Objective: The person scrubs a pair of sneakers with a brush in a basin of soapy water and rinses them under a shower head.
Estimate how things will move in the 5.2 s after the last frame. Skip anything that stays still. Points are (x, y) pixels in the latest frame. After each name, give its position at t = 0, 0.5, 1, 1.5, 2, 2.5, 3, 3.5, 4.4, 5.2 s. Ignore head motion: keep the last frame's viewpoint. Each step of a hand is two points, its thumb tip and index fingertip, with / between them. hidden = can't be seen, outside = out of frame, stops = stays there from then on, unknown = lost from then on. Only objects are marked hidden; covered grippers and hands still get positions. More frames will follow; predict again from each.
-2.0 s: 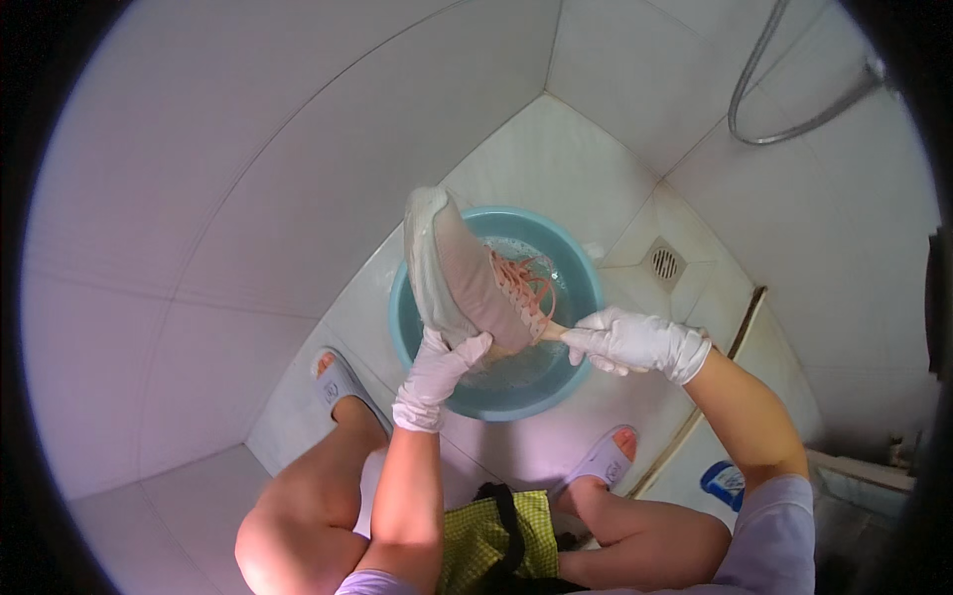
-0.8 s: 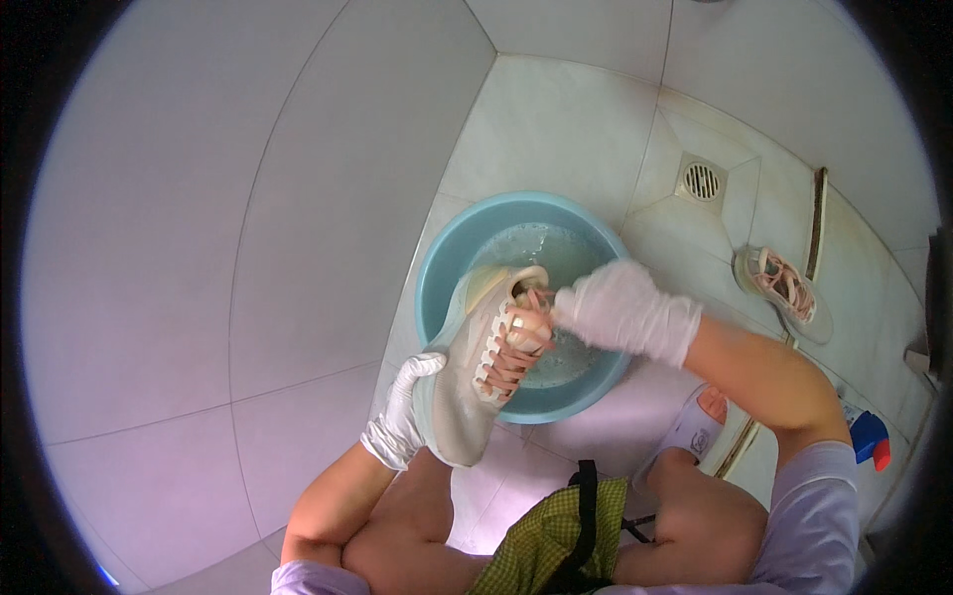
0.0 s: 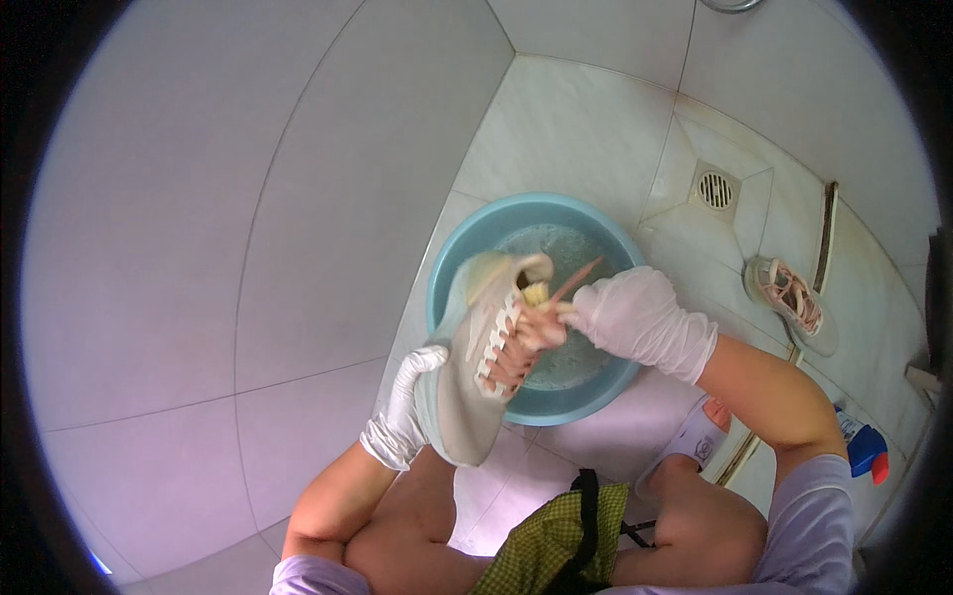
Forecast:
pale sneaker with pink laces: (482, 354) (485, 353) (494, 353) (494, 368) (485, 370) (488, 367) (479, 323) (499, 348) (541, 301) (523, 315)
cream long-handled scrub brush: (563, 306) (569, 285) (584, 265) (578, 293) (562, 327) (569, 296) (548, 333) (578, 319) (633, 245) (615, 237)
left hand: (441, 349)/(485, 339) (447, 350)/(484, 340) (452, 352)/(484, 343) (450, 355)/(490, 349) (443, 362)/(485, 350) (442, 354)/(485, 345) (464, 394)/(433, 312) (474, 369)/(487, 348) (509, 320)/(532, 298) (551, 319)/(530, 309)
right hand: (583, 307)/(582, 304) (584, 297)/(592, 296) (589, 278)/(610, 279) (592, 297)/(599, 298) (584, 327)/(584, 326) (588, 305)/(602, 304) (549, 342)/(578, 366) (573, 331)/(600, 335) (651, 314)/(638, 290) (646, 291)/(637, 269)

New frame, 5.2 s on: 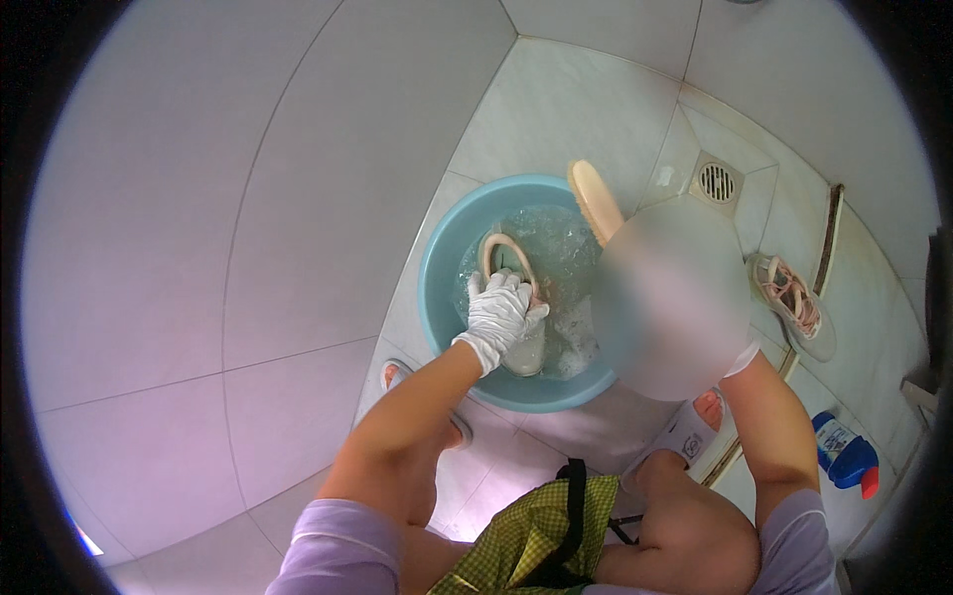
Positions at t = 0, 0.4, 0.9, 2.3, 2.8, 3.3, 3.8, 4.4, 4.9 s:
pale sneaker with pink laces: (515, 300) (533, 291) (506, 308) (466, 292) (467, 307) (475, 311) (472, 279) (543, 309) (539, 314)
cream long-handled scrub brush: (609, 226) (616, 274) (583, 284) (564, 295) (597, 276) (604, 268) (634, 240) (628, 248) (595, 282)
left hand: (544, 306)/(523, 295) (531, 310)/(526, 311) (521, 329)/(520, 320) (424, 321)/(443, 286) (421, 332)/(454, 313) (440, 342)/(447, 303) (437, 355)/(435, 286) (509, 285)/(495, 262) (541, 302)/(532, 270)
right hand: (638, 283)/(631, 260) (639, 290)/(644, 290) (602, 292)/(604, 289) (571, 309)/(590, 314) (599, 289)/(625, 295) (606, 277)/(636, 287) (646, 255)/(665, 268) (635, 271)/(633, 268) (611, 300)/(609, 277)

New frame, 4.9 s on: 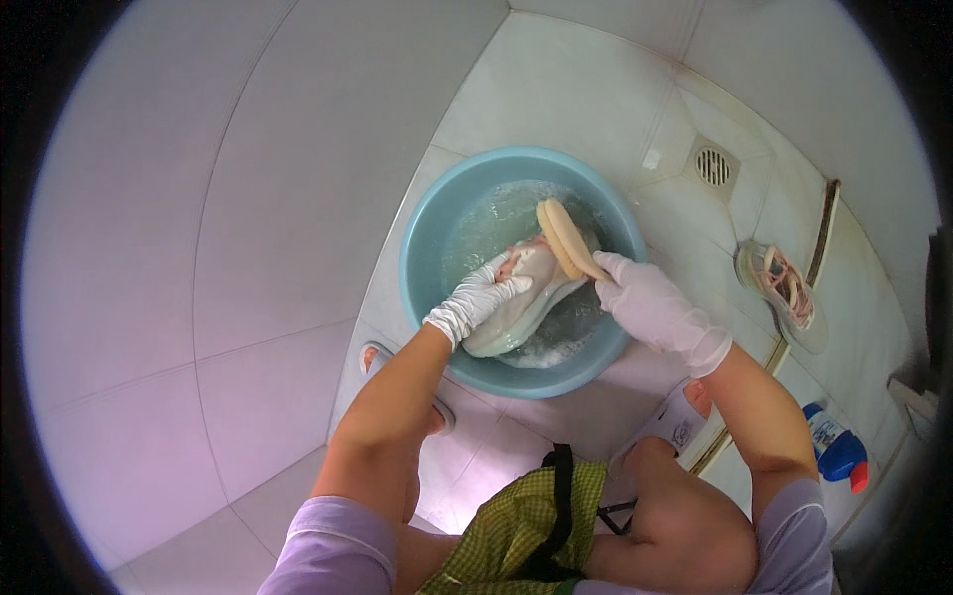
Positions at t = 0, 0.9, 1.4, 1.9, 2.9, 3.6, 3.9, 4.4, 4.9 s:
pale sneaker with pink laces: (524, 295) (546, 289) (547, 276) (544, 290) (521, 259) (531, 273) (535, 254) (526, 247) (536, 306)
cream long-handled scrub brush: (587, 262) (538, 238) (540, 271) (546, 272) (610, 244) (611, 253) (629, 239) (619, 246) (583, 297)
left hand: (526, 281)/(516, 248) (527, 266)/(534, 250) (523, 265)/(531, 251) (520, 258)/(526, 247) (541, 297)/(512, 254) (531, 241)/(526, 247) (516, 238)/(513, 236) (531, 229)/(530, 219) (498, 329)/(498, 254)
right hand: (604, 281)/(600, 257) (548, 264)/(554, 261) (552, 285)/(560, 275) (558, 277)/(562, 270) (645, 274)/(621, 234) (658, 278)/(632, 247) (670, 271)/(655, 242) (669, 284)/(643, 255) (605, 294)/(600, 293)

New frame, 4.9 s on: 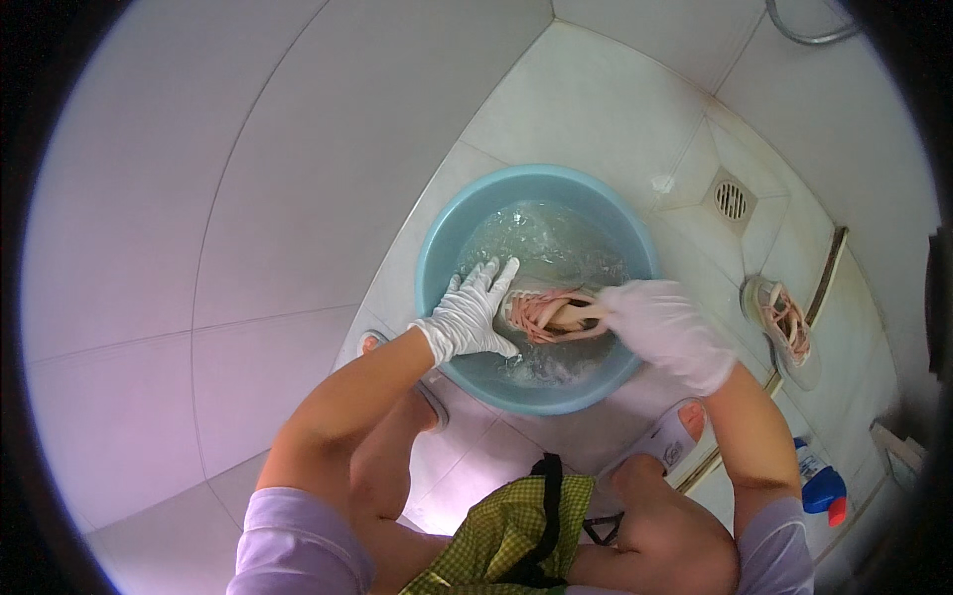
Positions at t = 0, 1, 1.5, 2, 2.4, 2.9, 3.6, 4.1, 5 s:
pale sneaker with pink laces: (543, 315) (551, 283) (551, 285) (548, 289) (544, 287) (547, 286) (542, 289) (538, 280) (510, 319)
cream long-handled scrub brush: (596, 312) (568, 295) (582, 276) (571, 294) (599, 281) (560, 287) (564, 295) (557, 283) (582, 300)
left hand: (503, 335)/(511, 260) (518, 299)/(510, 253) (511, 307)/(509, 251) (517, 309)/(513, 254) (508, 314)/(504, 254) (517, 304)/(510, 248) (513, 313)/(506, 257) (511, 306)/(507, 254) (442, 269)/(502, 307)
right hand: (619, 312)/(613, 310) (568, 305)/(574, 303) (607, 275)/(617, 278) (589, 295)/(589, 295) (633, 273)/(637, 278) (564, 300)/(568, 294) (573, 302)/(573, 297) (565, 289)/(562, 281) (568, 335)/(596, 311)

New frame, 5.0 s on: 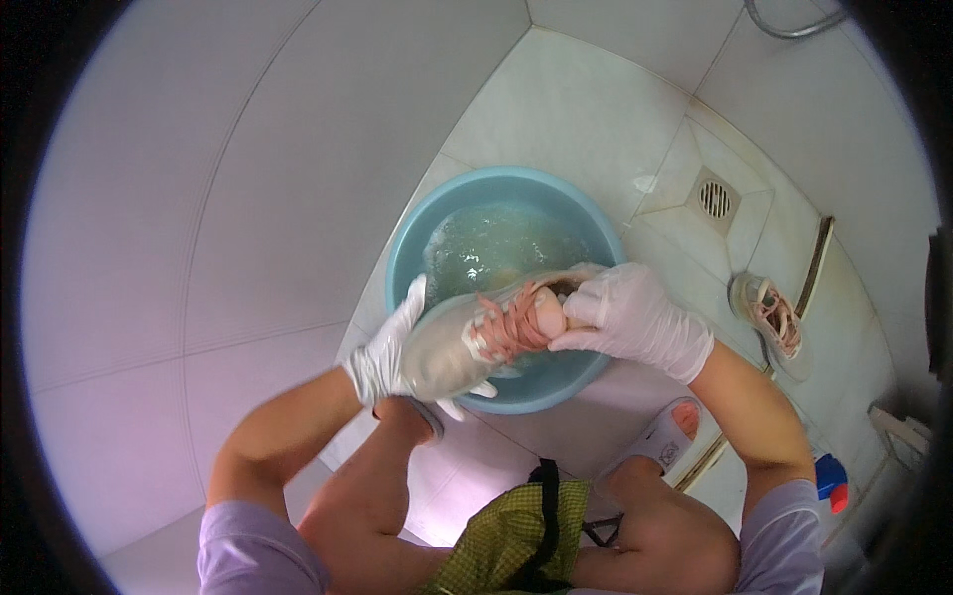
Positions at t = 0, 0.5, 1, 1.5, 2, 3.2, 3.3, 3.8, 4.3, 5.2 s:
pale sneaker with pink laces: (500, 330) (440, 335) (431, 306) (442, 319) (450, 311) (504, 281) (510, 284) (512, 291) (507, 292) (512, 322)
cream long-handled scrub brush: (570, 308) (516, 292) (535, 267) (520, 319) (528, 286) (646, 234) (651, 234) (631, 235) (611, 253) (560, 281)
left hand: (431, 283)/(492, 318) (380, 345)/(421, 331) (388, 370)/(391, 322) (426, 408)/(392, 297) (438, 406)/(402, 295) (489, 334)/(483, 289) (490, 334)/(498, 299) (484, 298)/(473, 269) (516, 276)/(511, 261) (473, 281)/(501, 286)
right hand: (559, 343)/(585, 318) (531, 300)/(540, 293) (523, 284)/(554, 275) (512, 319)/(540, 358) (508, 305)/(538, 323) (656, 258)/(654, 279) (656, 254)/(654, 278) (641, 258)/(640, 280) (621, 281)/(624, 289) (565, 304)/(567, 291)

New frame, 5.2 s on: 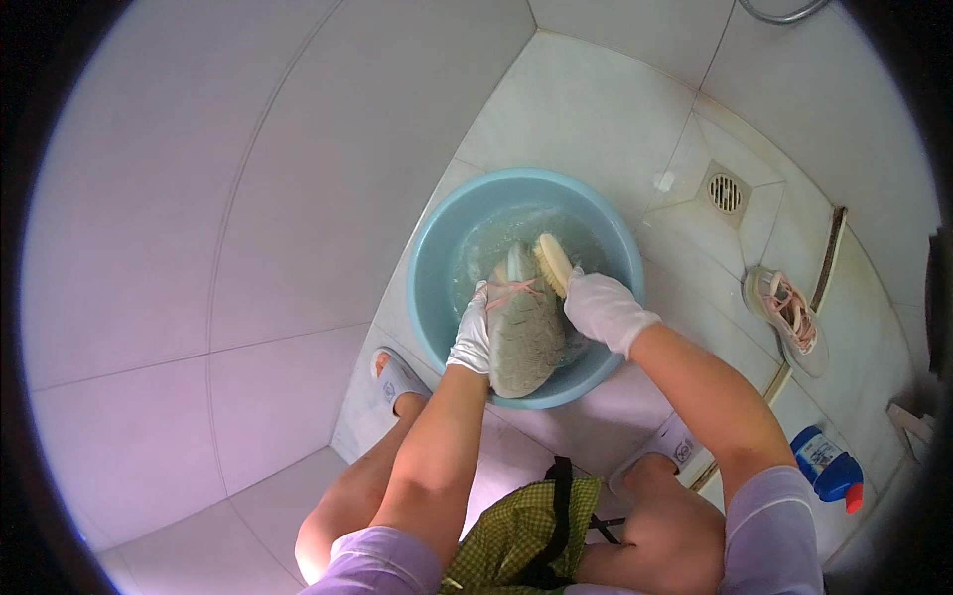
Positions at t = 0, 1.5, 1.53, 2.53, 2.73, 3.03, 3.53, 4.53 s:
pale sneaker with pink laces: (523, 321) (477, 335) (467, 340) (469, 336) stops
cream long-handled scrub brush: (567, 280) (528, 300) (513, 321) (510, 335) (536, 291) (527, 294) (522, 352) (511, 298)
left hand: (484, 283)/(511, 287) (475, 328)/(476, 308) (470, 331)/(471, 311) (468, 329)/(469, 308) (467, 331)/(469, 308) (466, 328)/(469, 309) (464, 335)/(466, 315) (467, 325)/(471, 306)
right hand: (573, 302)/(575, 289) (534, 330)/(528, 308) (526, 348)/(519, 322) (523, 327)/(524, 311) (533, 306)/(539, 310) (526, 301)/(535, 313) (527, 333)/(530, 328) (536, 322)/(530, 307)

